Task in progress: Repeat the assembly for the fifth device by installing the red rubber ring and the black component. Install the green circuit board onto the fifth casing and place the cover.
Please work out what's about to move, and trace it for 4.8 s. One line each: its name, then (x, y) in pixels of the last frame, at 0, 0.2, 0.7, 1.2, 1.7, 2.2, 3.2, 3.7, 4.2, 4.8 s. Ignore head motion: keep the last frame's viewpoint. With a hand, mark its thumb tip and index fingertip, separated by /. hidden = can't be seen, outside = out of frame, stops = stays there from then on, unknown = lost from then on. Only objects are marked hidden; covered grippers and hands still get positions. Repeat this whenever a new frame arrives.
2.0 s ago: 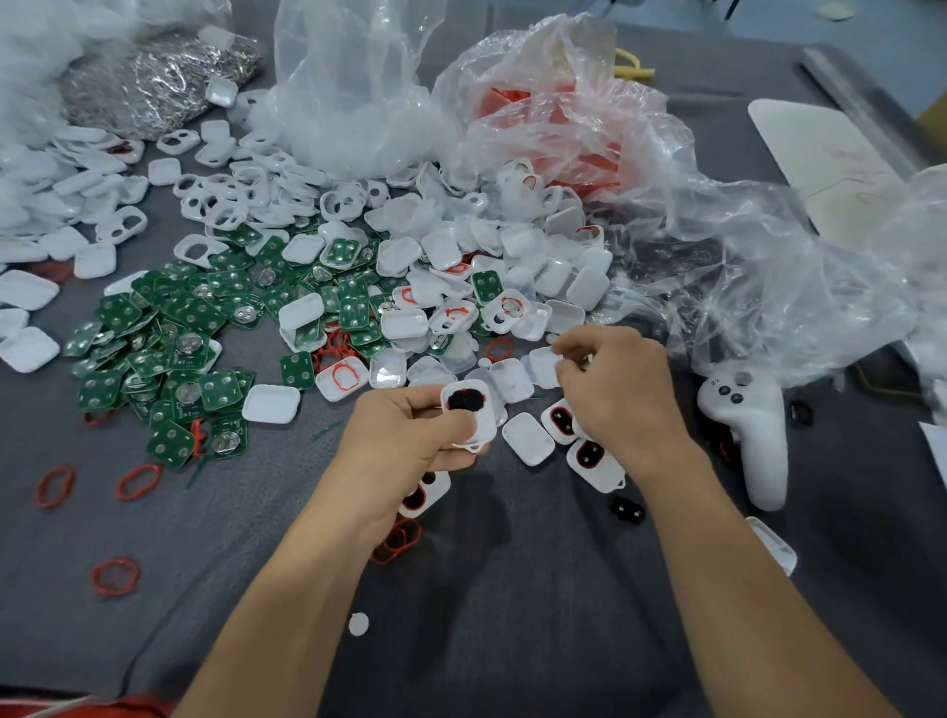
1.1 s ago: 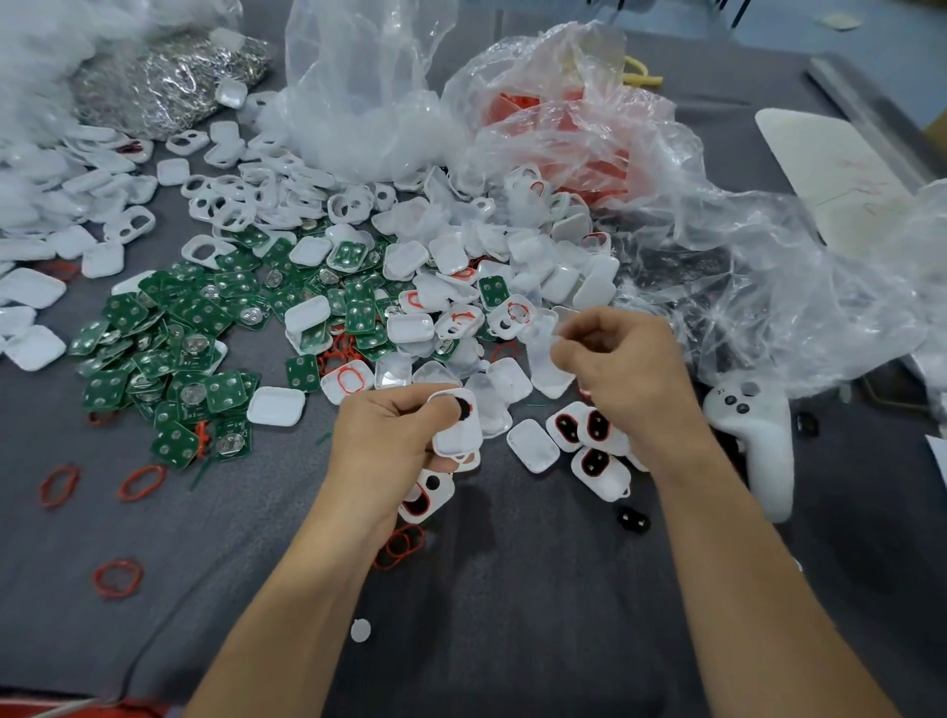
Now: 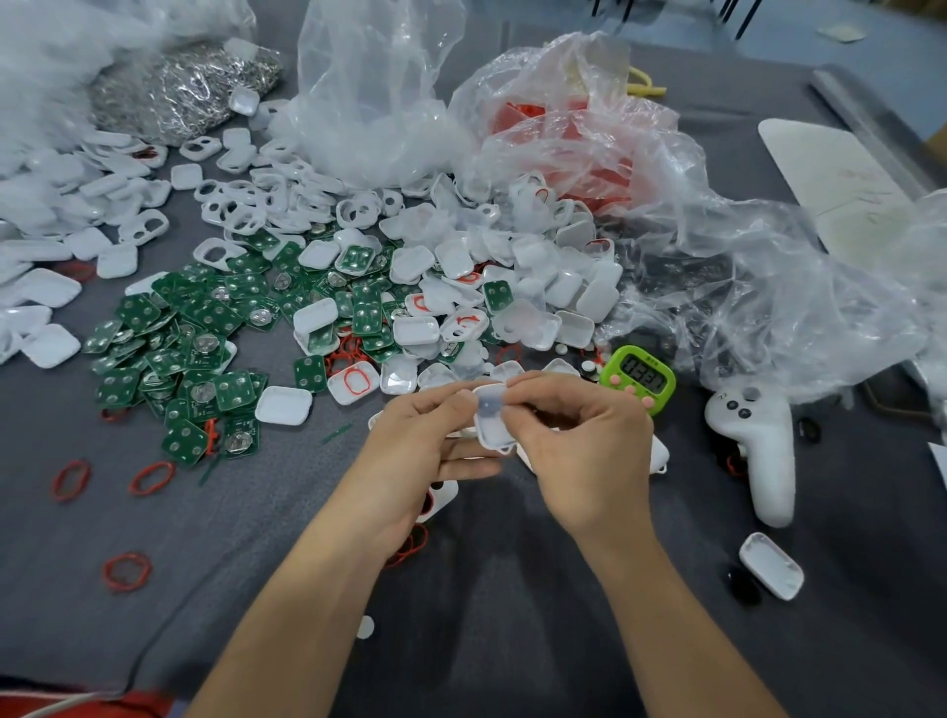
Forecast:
white casing with red ring and black insert: (493, 419) (491, 411) (482, 408) (483, 410) (474, 410) (484, 372) (454, 333) stops
translucent silicone pad: (494, 416) (494, 408) (482, 407) (483, 408) (474, 407) (484, 371) (454, 331) stops
left hand: (471, 393)/(508, 388) (476, 398)/(510, 385) (472, 421)/(490, 383) (479, 420)/(496, 385) (473, 388)/(490, 381) (483, 370)/(500, 361) (441, 327)/(467, 299) stops
right hand: (504, 404)/(501, 392) (492, 402)/(485, 400) (535, 392)/(525, 370) (499, 400)/(501, 417) (493, 410)/(491, 428) (491, 389)/(490, 397) (509, 287)/(493, 282) (514, 300)/(504, 301) (510, 293)/(512, 298) (512, 313)/(501, 281)

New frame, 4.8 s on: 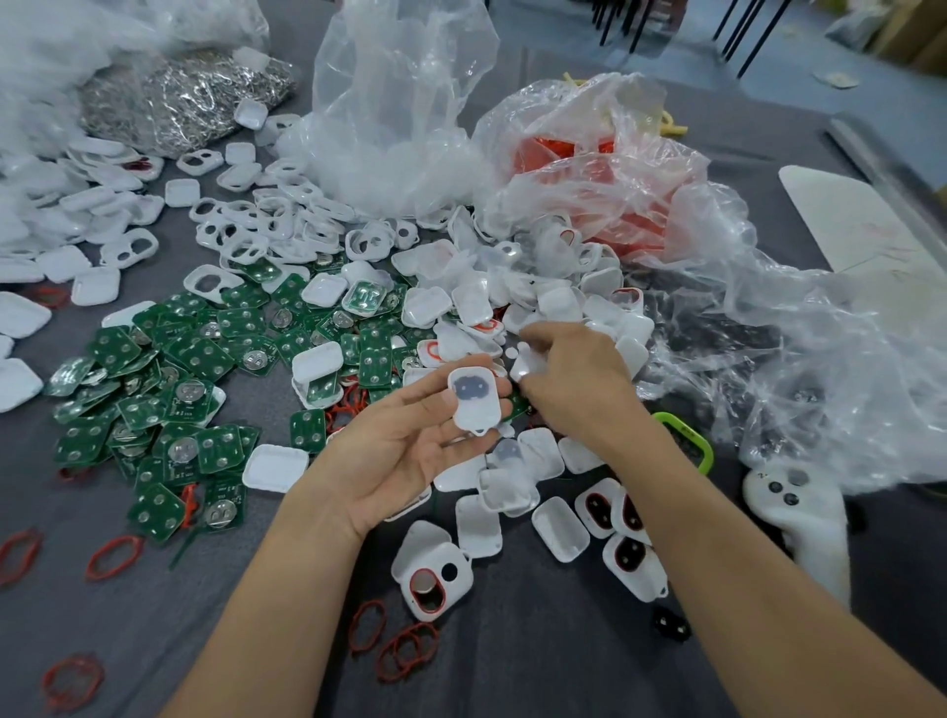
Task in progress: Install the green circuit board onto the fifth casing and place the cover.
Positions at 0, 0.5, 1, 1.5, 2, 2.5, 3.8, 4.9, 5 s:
white casing with red ring and black insert: (473, 400) (474, 405) (481, 415) (482, 424) (477, 405) (453, 385) (493, 416) (495, 407) (496, 408)
translucent silicone pad: (473, 398) (474, 404) (481, 412) (482, 421) (477, 403) (453, 384) hidden hidden hidden
green circuit board: hidden (510, 348) (509, 358) (503, 361) (521, 381) (521, 381) (493, 407) (505, 410) (506, 411)
left hand: (465, 392)/(492, 362) (466, 395)/(496, 367) (472, 409)/(500, 367) (475, 421)/(502, 375) (478, 406)/(489, 369) (453, 379)/(467, 351) (493, 446)/(500, 380) (497, 422)/(513, 365) (502, 422)/(515, 364)
right hand: (533, 368)/(522, 330) (521, 351)/(518, 344) (517, 370)/(522, 355) (517, 368)/(516, 357) (577, 329)/(568, 305) (555, 372)/(527, 358) (501, 409)/(504, 391) (511, 423)/(501, 397) (512, 425)/(501, 400)

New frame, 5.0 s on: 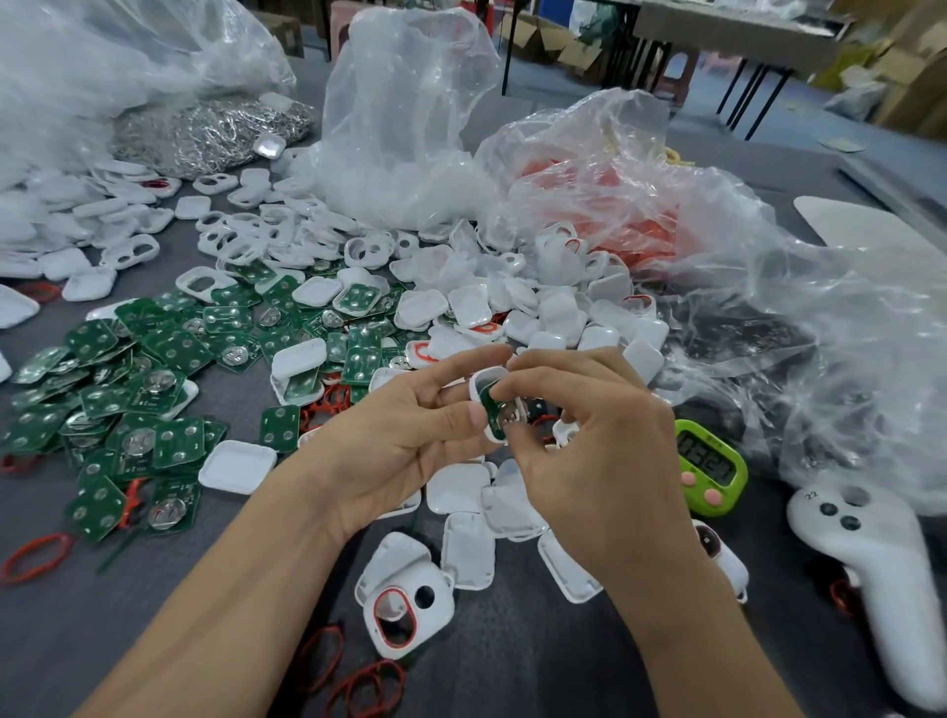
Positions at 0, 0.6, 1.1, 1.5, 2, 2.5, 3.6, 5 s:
white casing with red ring and black insert: (490, 403) (503, 414) (500, 412) (503, 421) (504, 424) (507, 427) (510, 422) (505, 407)
green circuit board: (502, 407) (516, 429) (540, 401) (513, 418) (508, 420) (509, 421) (512, 420) (510, 395)
left hand: (495, 415)/(513, 357) (496, 422)/(520, 371) (487, 403)/(523, 379) (494, 405)/(530, 383) (493, 406)/(533, 389) (496, 411)/(530, 396) (500, 407)/(534, 391) (491, 396)/(529, 377)
right hand: (506, 418)/(492, 385) (534, 425)/(531, 411) (560, 404)/(557, 387) (534, 398)/(525, 388) (523, 400)/(511, 383) (523, 397)/(517, 379) (527, 394)/(517, 384) (510, 418)/(520, 389)

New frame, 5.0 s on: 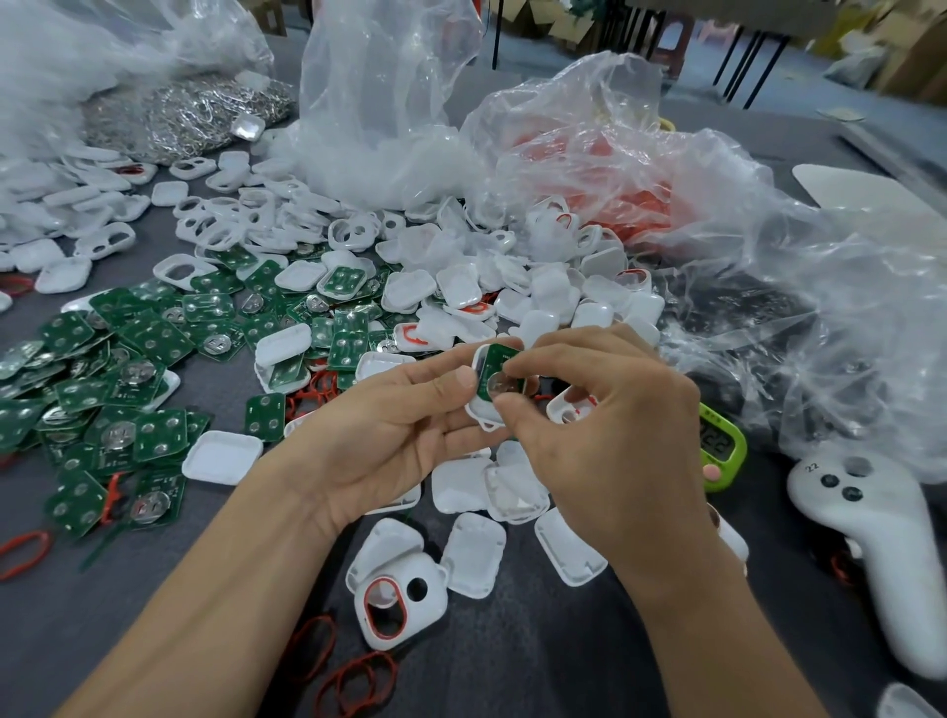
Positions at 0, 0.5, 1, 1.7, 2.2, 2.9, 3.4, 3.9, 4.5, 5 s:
white casing with red ring and black insert: (493, 386) (493, 387) (494, 390) (502, 400) (501, 402) (487, 406) (489, 402) (481, 394) stops
green circuit board: (499, 375) (497, 378) (500, 381) (500, 395) (501, 398) (488, 402) (489, 399) (483, 385) stops
left hand: (477, 375)/(518, 355) (478, 376)/(517, 356) (480, 377)/(520, 351) (489, 393)/(526, 357) (489, 395)/(526, 367) (479, 394)/(519, 371) (483, 392)/(521, 367) (482, 378)/(504, 361) (481, 383)/(498, 357) (474, 377)/(498, 353)
right hand: (498, 398)/(508, 367) (496, 400)/(506, 370) (493, 402)/(500, 370) (514, 369)/(507, 349) (514, 369)/(504, 367) (502, 376)/(492, 365) (499, 378)/(491, 359) (484, 396)/(476, 357) (612, 340)/(595, 311) (536, 344)/(540, 313)

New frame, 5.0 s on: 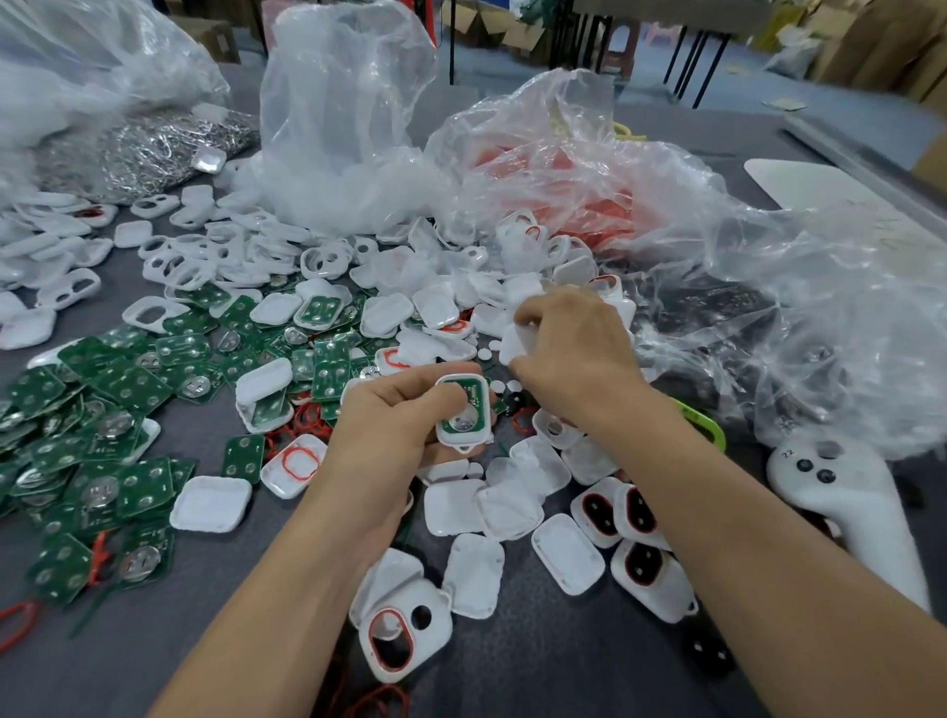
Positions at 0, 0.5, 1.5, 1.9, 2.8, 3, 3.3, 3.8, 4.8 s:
white casing with red ring and black insert: (463, 412) (458, 414) (462, 416) (463, 414) (468, 412) (468, 412) (467, 410) (468, 412) (484, 430)
white back cover: (516, 342) (482, 405) (461, 409) (462, 407) (533, 432) (524, 433) (535, 404) (481, 400) (484, 425)
left hand: (462, 398)/(482, 373) (445, 395)/(488, 374) (447, 383)/(477, 390) (446, 386)/(469, 389) (446, 375)/(479, 377) (446, 374)/(478, 376) (442, 378)/(478, 377) (441, 394)/(477, 377) (467, 411)/(501, 390)
right hand: (519, 357)/(519, 326) (490, 436)/(476, 366) (479, 414)/(471, 372) (487, 409)/(475, 373) (559, 335)/(560, 380) (521, 420)/(526, 383) (518, 415)/(525, 362) (459, 399)/(493, 406) (500, 386)/(492, 390)

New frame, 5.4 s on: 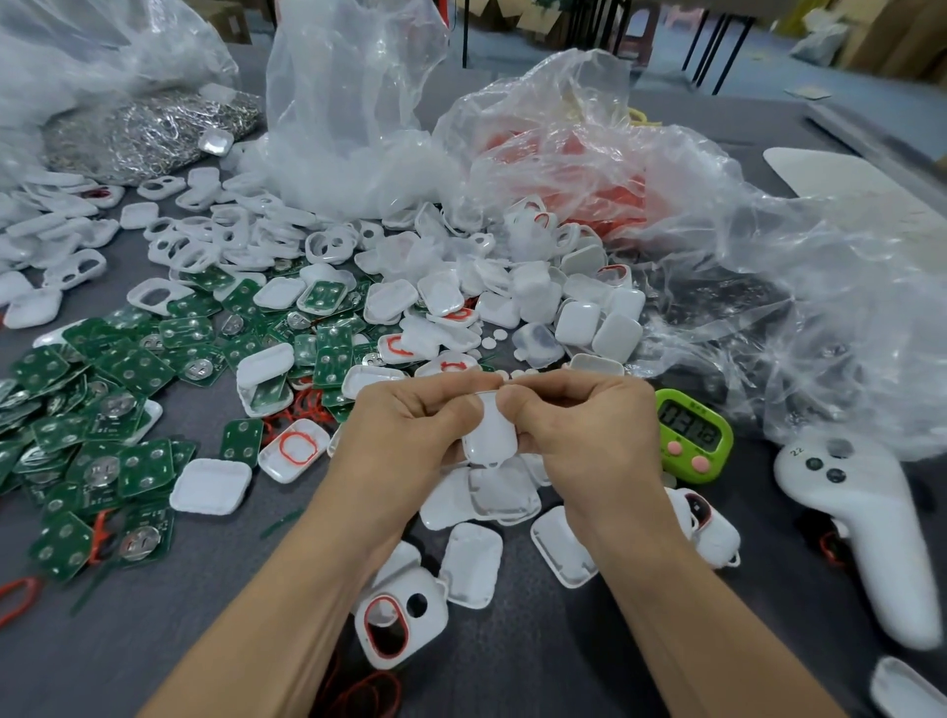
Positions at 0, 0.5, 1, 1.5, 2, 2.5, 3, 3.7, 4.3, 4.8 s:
white casing with red ring and black insert: (490, 429) (476, 389) (471, 402) (495, 368) (493, 387) (483, 388) (469, 402) (510, 400) (498, 408) (695, 518)
white back cover: (490, 426) (477, 386) (471, 400) (496, 364) (494, 381) (486, 384) (468, 410) hidden hidden hidden
left hand: (476, 401)/(507, 376) (456, 370)/(485, 343) (480, 376)/(479, 366) (474, 372)/(482, 345) (473, 394)/(478, 379) (475, 396)/(463, 403) (470, 385)/(462, 408) (488, 391)/(499, 361) (486, 384)/(514, 361) (439, 385)/(475, 356)
right hand: (497, 392)/(501, 377) (486, 398)/(484, 392) (471, 412)/(468, 402) (505, 373)/(497, 372) (493, 390)/(478, 380) (493, 380)/(457, 383) (469, 395)/(436, 390) (508, 401)/(484, 383) (487, 439)/(465, 394) (682, 513)/(645, 470)

